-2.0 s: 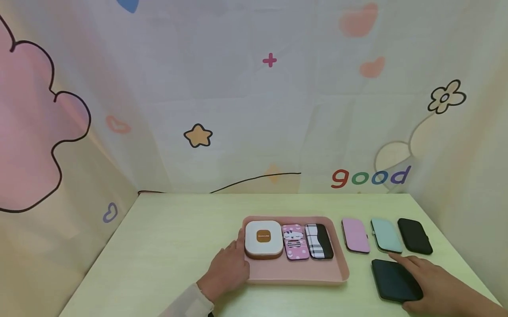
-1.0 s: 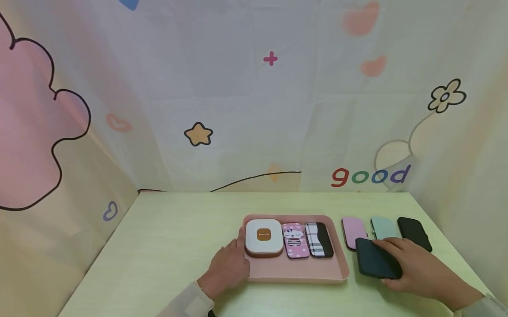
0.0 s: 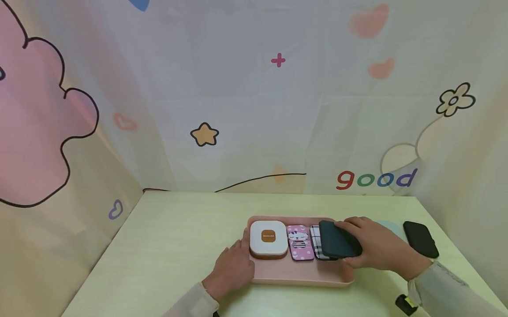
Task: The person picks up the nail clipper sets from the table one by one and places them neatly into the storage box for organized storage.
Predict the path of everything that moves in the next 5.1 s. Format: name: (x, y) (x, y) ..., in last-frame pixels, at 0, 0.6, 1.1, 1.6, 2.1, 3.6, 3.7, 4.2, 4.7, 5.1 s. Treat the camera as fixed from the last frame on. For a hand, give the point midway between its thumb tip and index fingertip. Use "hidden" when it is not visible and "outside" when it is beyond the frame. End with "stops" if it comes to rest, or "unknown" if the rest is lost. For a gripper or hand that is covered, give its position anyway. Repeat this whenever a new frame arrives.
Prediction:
large dark teal nail clipper case: (341, 240) (316, 234) (298, 234) (282, 235) (274, 237) (268, 236) stops
right hand: (334, 237) (310, 233) (293, 232) (278, 233) (270, 235) (263, 233) (266, 232) (289, 228) (317, 220) (334, 218)

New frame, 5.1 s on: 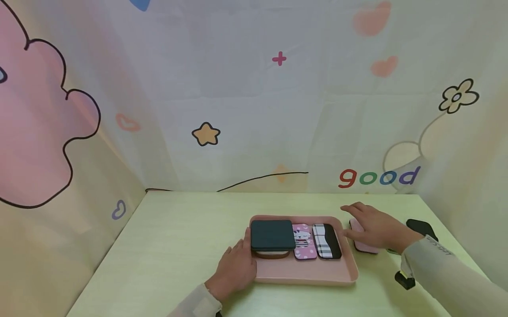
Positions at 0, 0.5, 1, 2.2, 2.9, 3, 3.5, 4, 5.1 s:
plain pink nail clipper case: (362, 237) (363, 236) (362, 235) (365, 240) (359, 226) (358, 224) (339, 226) (309, 235) (305, 239)
right hand: (336, 217) (348, 228) (347, 232) (351, 238) (345, 225) (345, 223) (326, 226) (301, 236) (297, 240)

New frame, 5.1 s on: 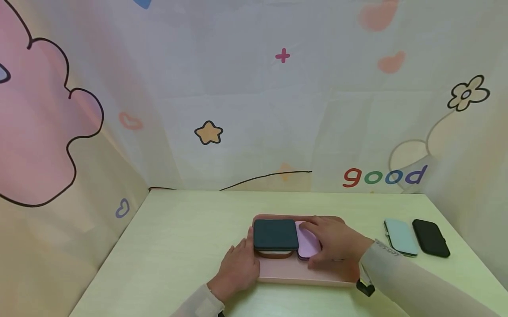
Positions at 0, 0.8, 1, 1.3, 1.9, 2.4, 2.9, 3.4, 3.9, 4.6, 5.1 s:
mint green nail clipper case: (401, 237) (401, 237) (401, 237) (401, 237) (401, 237) (399, 236) (400, 237) (391, 236) (366, 230) (339, 235) (333, 238)
right hand: (300, 240) (320, 232) (326, 229) (342, 224) (371, 231) (378, 232) (381, 233) (371, 232) (347, 228) (324, 232) (315, 236)

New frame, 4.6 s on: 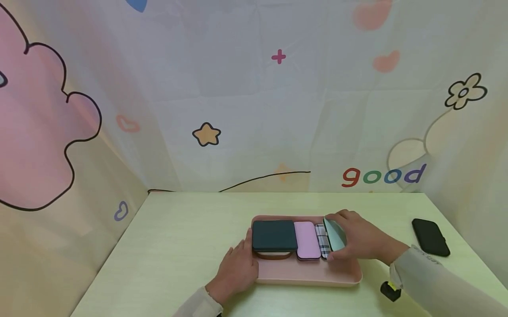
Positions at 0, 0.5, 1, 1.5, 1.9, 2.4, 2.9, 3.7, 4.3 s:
right hand: (323, 232) (314, 236) (313, 236) (312, 235) (313, 236) (325, 232) (363, 223) (409, 227) (412, 228)

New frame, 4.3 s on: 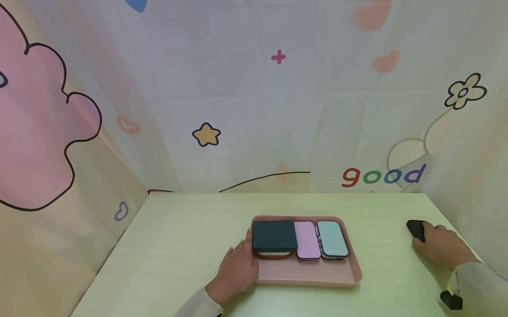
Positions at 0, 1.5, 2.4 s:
small black nail clipper case: (422, 232) (366, 228) (318, 235)
right hand: (412, 228) (357, 224) (312, 232)

